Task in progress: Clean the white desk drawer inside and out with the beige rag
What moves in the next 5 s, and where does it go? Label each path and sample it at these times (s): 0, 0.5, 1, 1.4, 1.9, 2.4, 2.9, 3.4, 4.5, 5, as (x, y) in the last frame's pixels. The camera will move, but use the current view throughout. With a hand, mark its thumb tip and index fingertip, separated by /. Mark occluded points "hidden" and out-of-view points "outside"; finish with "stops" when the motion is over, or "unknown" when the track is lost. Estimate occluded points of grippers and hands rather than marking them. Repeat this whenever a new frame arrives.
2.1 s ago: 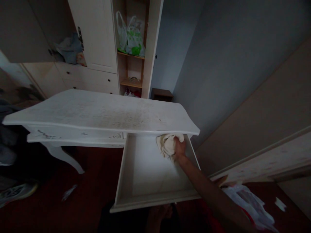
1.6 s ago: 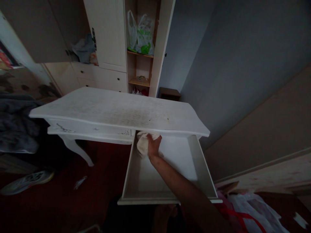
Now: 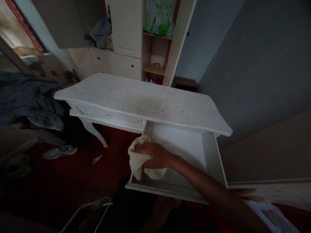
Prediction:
beige rag: (143, 159) (151, 179) (186, 179) (190, 171) (186, 140) (179, 139) (155, 135) (154, 139) (169, 169) (190, 173)
white desk drawer: (177, 162) (171, 160) (169, 161) (167, 161) (166, 162) (173, 163) (175, 164) (177, 163) (178, 159) (174, 159)
left hand: (170, 187)/(171, 184) (162, 180)/(160, 176) unknown
right hand: (141, 166)/(130, 151) (155, 194)/(141, 176) (207, 198)/(193, 177) (206, 177)/(195, 170) (198, 140)/(190, 137) (178, 141)/(185, 135) (153, 138)/(155, 129) (157, 142)/(150, 136) (177, 177)/(169, 180) (204, 187)/(191, 178)

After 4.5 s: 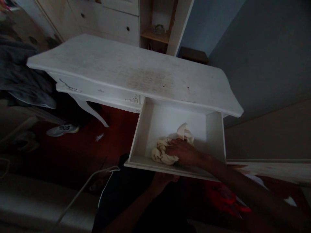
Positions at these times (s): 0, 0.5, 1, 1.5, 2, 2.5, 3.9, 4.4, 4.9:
beige rag: (168, 148) (188, 151) (186, 143) (187, 123) (184, 120) (178, 122) (151, 122) (153, 123) (151, 141)
white desk drawer: (178, 138) (174, 139) (170, 140) (169, 141) (168, 143) (167, 144) (172, 145) (174, 142) (178, 140)
left hand: (178, 175)/(176, 175) (177, 174)/(176, 176) (176, 173)/(175, 175) (176, 173)/(176, 176) (176, 172)/(174, 176) (178, 173)/(171, 175) (172, 169)/(173, 165) (177, 174)/(175, 175) (177, 176)/(175, 176)
right hand: (175, 155)/(168, 157) (201, 164)/(189, 156) (195, 154)/(190, 136) (193, 129)/(193, 116) (193, 122)/(191, 113) (186, 129)/(182, 118) (150, 122)/(148, 114) (151, 125)/(146, 117) (140, 157)/(143, 142)

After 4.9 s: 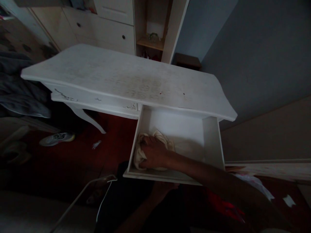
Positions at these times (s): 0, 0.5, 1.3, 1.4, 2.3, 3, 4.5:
beige rag: (150, 149) (152, 145) (151, 152) (158, 154) (188, 130) (154, 121) (175, 168)
white desk drawer: (176, 146) (177, 146) (174, 145) (174, 145) (168, 145) (172, 149) (176, 144)
right hand: (139, 166)/(142, 150) (136, 158)/(142, 141) (150, 164)/(145, 155) (158, 165)/(151, 159) (196, 134)/(187, 127) (159, 124)/(157, 114) (182, 183)/(163, 183)

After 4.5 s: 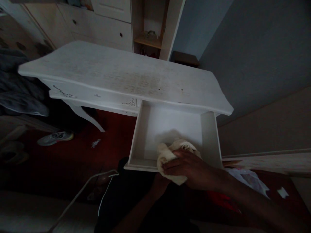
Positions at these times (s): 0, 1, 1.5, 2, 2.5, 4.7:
beige rag: (175, 160) (195, 126) (190, 124) (204, 88) (196, 93) (205, 86)
white desk drawer: (175, 138) (167, 143) (166, 144) (170, 145) (173, 145) (175, 138)
left hand: (176, 174)/(173, 167) (178, 172)/(173, 174) (178, 173)/(172, 174) (173, 169)/(173, 165) (173, 169)/(174, 165) (174, 172)/(176, 172)
right hand: (182, 174)/(163, 174) (197, 131)/(189, 131) (190, 126)/(180, 120) (221, 83)/(213, 65) (193, 88)/(193, 80) (206, 94)/(214, 81)

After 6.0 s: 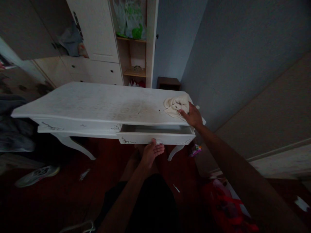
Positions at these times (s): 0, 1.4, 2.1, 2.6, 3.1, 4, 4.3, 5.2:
beige rag: (178, 106) (178, 106) (187, 145) (154, 138) (125, 137) (171, 139) (179, 138) (123, 136)
left hand: (154, 138)/(160, 144) (122, 106)/(116, 101) (118, 106)/(115, 106) stops
right hand: (180, 111)/(186, 101) (182, 112)/(188, 105) (191, 148)/(196, 143) (156, 138)/(164, 130) (120, 143)/(124, 131) (172, 144)/(177, 134) (180, 140)/(189, 131) (121, 143)/(125, 131)

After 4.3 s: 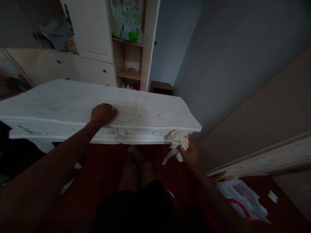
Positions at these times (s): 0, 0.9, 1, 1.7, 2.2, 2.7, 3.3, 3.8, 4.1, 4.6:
beige rag: (178, 142) (121, 141) (122, 142) (153, 144) (181, 143) (181, 105) (146, 108) stops
left hand: (116, 109)/(112, 109) (114, 110)/(112, 109) (114, 110)/(112, 109) (114, 110)/(112, 110) (114, 109)/(112, 109) (114, 109)/(112, 109) (112, 109)/(111, 109) stops
right hand: (178, 145)/(186, 135) (118, 149)/(123, 136) (118, 151)/(122, 138) (155, 153)/(155, 141) (184, 147)/(187, 136) (185, 110)/(198, 94) (152, 115)/(155, 101) (151, 118)/(152, 103) (151, 117)/(152, 102) (160, 109)/(158, 102)

